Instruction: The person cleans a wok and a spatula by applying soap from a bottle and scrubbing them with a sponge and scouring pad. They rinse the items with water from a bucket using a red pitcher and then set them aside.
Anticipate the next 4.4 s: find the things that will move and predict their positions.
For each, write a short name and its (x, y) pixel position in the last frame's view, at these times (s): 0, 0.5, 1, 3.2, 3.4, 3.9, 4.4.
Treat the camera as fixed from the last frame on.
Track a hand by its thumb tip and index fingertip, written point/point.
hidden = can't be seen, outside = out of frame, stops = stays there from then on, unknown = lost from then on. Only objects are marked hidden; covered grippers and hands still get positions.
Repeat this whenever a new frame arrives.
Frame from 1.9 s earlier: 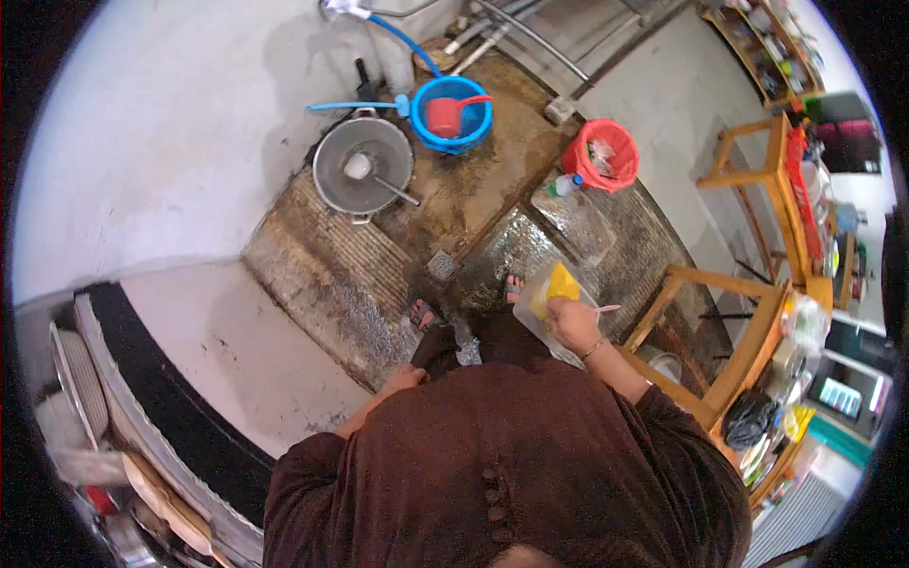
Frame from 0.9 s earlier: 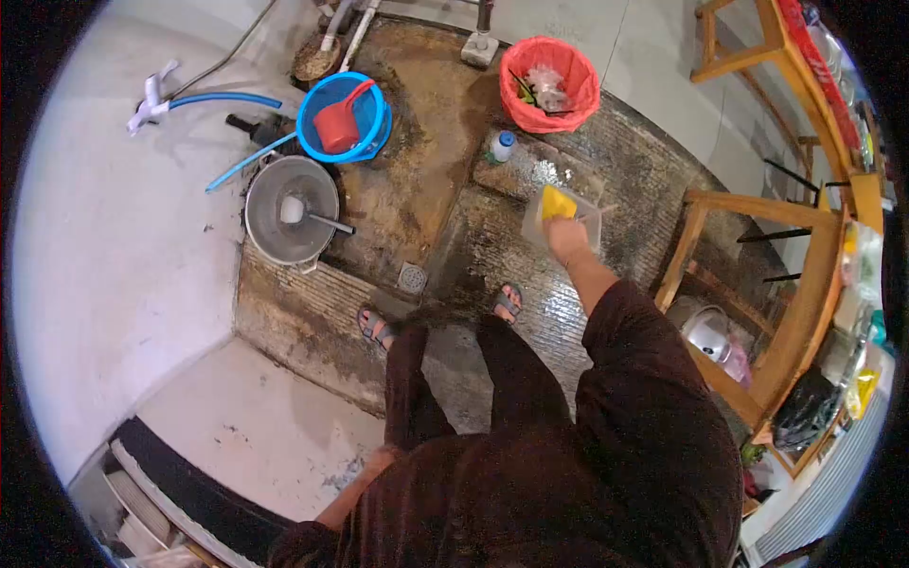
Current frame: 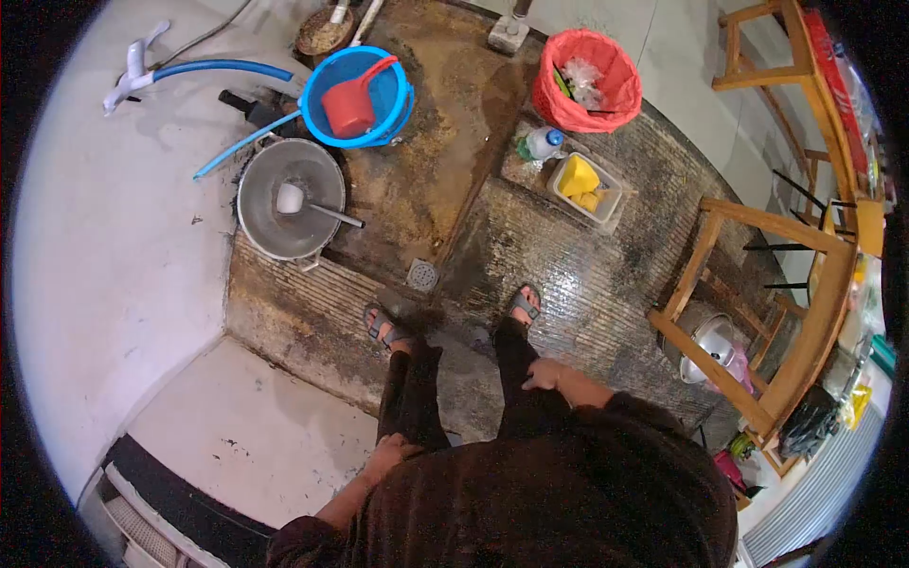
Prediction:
left hand: (413, 459)/(418, 453) (359, 471)/(364, 472) (344, 473)/(347, 466) (310, 410)/(312, 409) (303, 366)/(306, 367) (316, 273)/(314, 279) (318, 259)/(324, 262)
right hand: (522, 384)/(531, 379) (508, 413)/(515, 410) (520, 467)/(525, 459) (91, 122)/(100, 104) (243, 191)/(253, 184) (433, 221)/(438, 216) (362, 83)/(355, 66)

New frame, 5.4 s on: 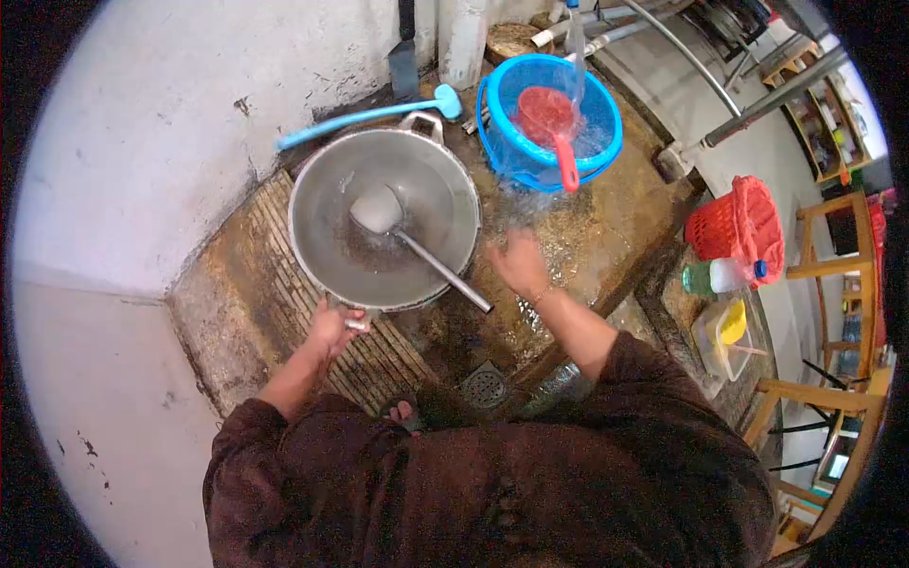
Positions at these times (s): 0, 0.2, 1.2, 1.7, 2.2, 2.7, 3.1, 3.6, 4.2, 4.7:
metal wok: (385, 219) (392, 231) (422, 268) (431, 270) stops
light blue long-handled brush: (372, 114) (372, 114) (372, 114) (372, 114) (364, 120) (371, 118) (367, 65) (437, 34) (443, 52) (443, 52)
left hand: (353, 313)/(330, 296) (352, 326)/(323, 305) (317, 327)/(315, 326) (294, 183)/(293, 153) (293, 190)/(289, 160) (311, 179)/(306, 178) (332, 49)/(330, 58) outside (409, 50)/(377, 35) (361, 67)/(348, 76)
right hand: (493, 246)/(509, 233) (477, 255)/(500, 251) (508, 289)/(516, 290) (518, 302)/(530, 298) (519, 328)/(525, 329) (518, 326)/(525, 331) (518, 324)/(526, 325) (535, 355)/(541, 356) (548, 333)/(544, 344) (538, 342)/(544, 343)

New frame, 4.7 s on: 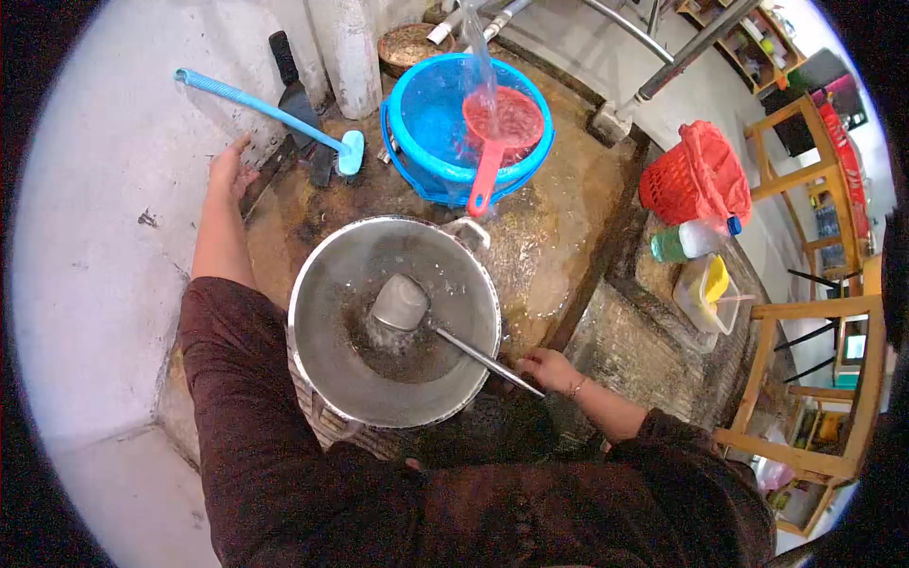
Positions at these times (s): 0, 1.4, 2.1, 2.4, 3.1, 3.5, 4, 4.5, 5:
soap bottle with blue cap: (693, 240) (693, 240) (693, 240) (693, 240) (693, 240) (693, 240) (693, 240) (691, 234) (702, 292)
left hand: (250, 134)/(242, 145) (326, 100)/(284, 89) (305, 324)/(295, 311) (304, 357)/(268, 326) (531, 354)/(510, 306) (714, 272)/(697, 211) (639, 286)/(626, 265) (347, 422)/(326, 410) (503, 392)/(525, 359)
right hand: (521, 363)/(527, 359) (536, 376)/(539, 374) (485, 321)/(497, 324) (523, 318)/(530, 304) (723, 272)/(715, 288) (738, 289)/(734, 283) (713, 261)/(729, 229) (686, 236)/(695, 216) (702, 300)/(702, 276)

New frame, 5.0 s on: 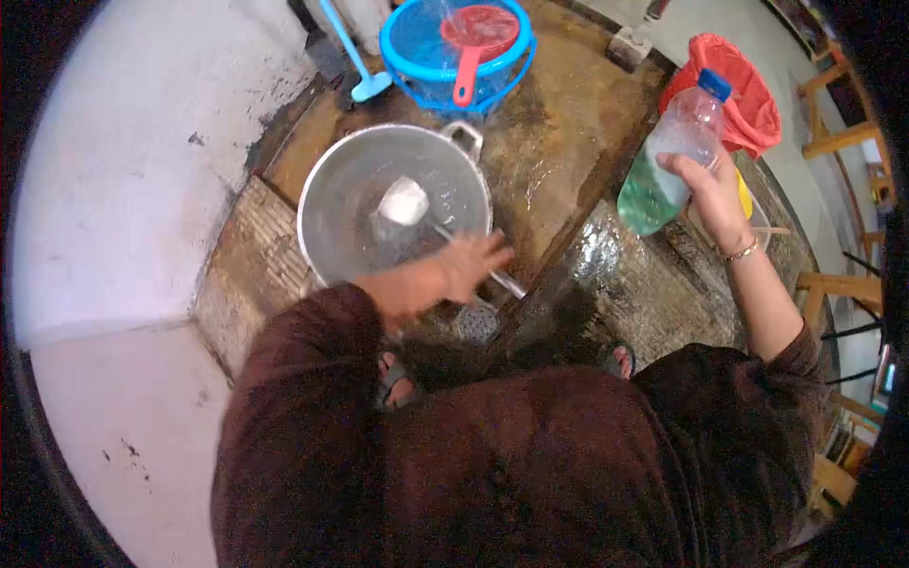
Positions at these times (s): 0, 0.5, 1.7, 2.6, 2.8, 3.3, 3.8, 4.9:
metal wok: (395, 210) (395, 210) (340, 191) (317, 177) (343, 185) (400, 210) (399, 218) (399, 218)
metal spatula: (438, 229) (371, 239) (318, 138) (286, 163) (328, 178) (363, 215) (352, 236) (353, 237)
soap bottle with blue cap: (672, 156) (650, 173) (561, 193) (558, 214) (546, 235) (504, 253) (501, 232) (520, 247)
left hand: (476, 281)/(500, 248) (351, 263)/(347, 251) (267, 113)/(267, 133) (247, 125)/(243, 120) (252, 148)/(256, 147) (296, 206)/(297, 206) (299, 243)/(299, 244) (300, 246)/(301, 247)
right hand: (666, 159)/(669, 137) (642, 187)/(642, 151) (554, 223)/(546, 163) (553, 248)/(542, 189) (548, 263)/(529, 208) (478, 254)/(476, 242) (479, 243)/(481, 226) (506, 248)/(503, 232)

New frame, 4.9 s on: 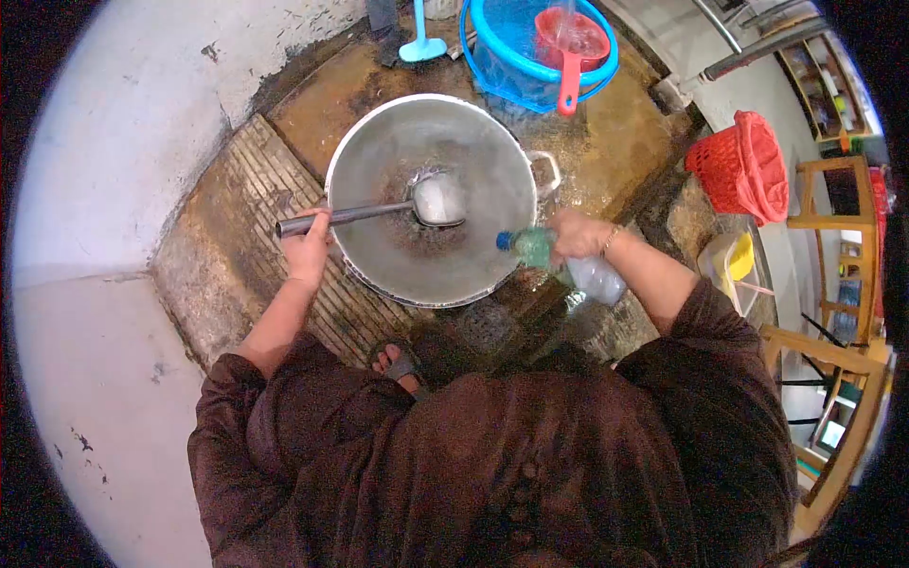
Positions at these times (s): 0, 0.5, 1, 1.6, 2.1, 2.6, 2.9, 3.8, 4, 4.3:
metal spatula: (381, 210) (389, 207) (393, 208) (404, 210) (404, 213) (410, 220) (410, 216) (420, 223) stops
soap bottle with blue cap: (565, 261) (556, 281) (644, 259) (731, 214) stops
yellow sponge: (740, 257) (740, 257) (740, 257) (740, 257) (740, 257) (740, 257) (744, 266) (723, 271) (742, 265) (742, 265)
left hand: (325, 210)/(325, 212) (324, 208)/(324, 210) (322, 215)/(321, 219) (327, 214)/(326, 221) (317, 221)/(318, 227) (328, 251)/(323, 250) (297, 233)/(294, 231) (320, 254)/(317, 257) (332, 261)/(329, 261) (353, 275)/(345, 280)
right hand: (559, 262)/(553, 243) (551, 279)/(548, 263) (637, 267)/(652, 240) (722, 215)/(741, 226) (734, 274)/(731, 281) (752, 254)/(752, 255) (753, 246)/(748, 255) (718, 262)/(716, 264) (731, 261)/(733, 263) (749, 270)/(750, 270)

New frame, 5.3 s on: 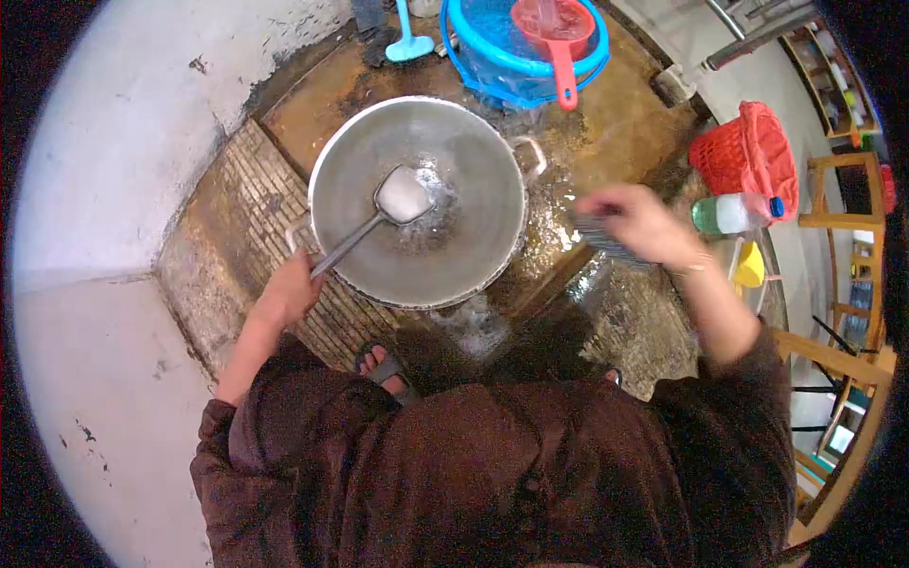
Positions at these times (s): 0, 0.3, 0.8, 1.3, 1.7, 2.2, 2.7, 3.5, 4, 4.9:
metal wok: (418, 202) (416, 202) (419, 202) (419, 202) (419, 202) (421, 203) (433, 200) (450, 188) (464, 184) (451, 194)
metal spatula: (374, 223) (379, 218) (362, 187) (283, 138) (312, 202) (335, 172) stops
gray scouring pad: (608, 236) (472, 179) (440, 201) (453, 208) (454, 209) (376, 209) (412, 228) (421, 218) (411, 233) (445, 209)
left hand: (320, 277)/(307, 259) (325, 279)/(297, 245) (294, 246)/(293, 229) (240, 219)/(237, 204) (289, 214)/(285, 210) (322, 209)/(318, 207) (336, 215)/(330, 206) (355, 206)/(350, 195) (371, 194)/(362, 185) (359, 204)/(350, 193)
right hand: (610, 226)/(586, 214) (472, 192)/(469, 178) (445, 224)/(441, 201) (460, 234)/(456, 209) (458, 233)/(458, 208) (366, 243)/(378, 205) (397, 256)/(402, 219) (401, 247)/(414, 214) (384, 241)/(411, 221) (424, 239)/(437, 203)

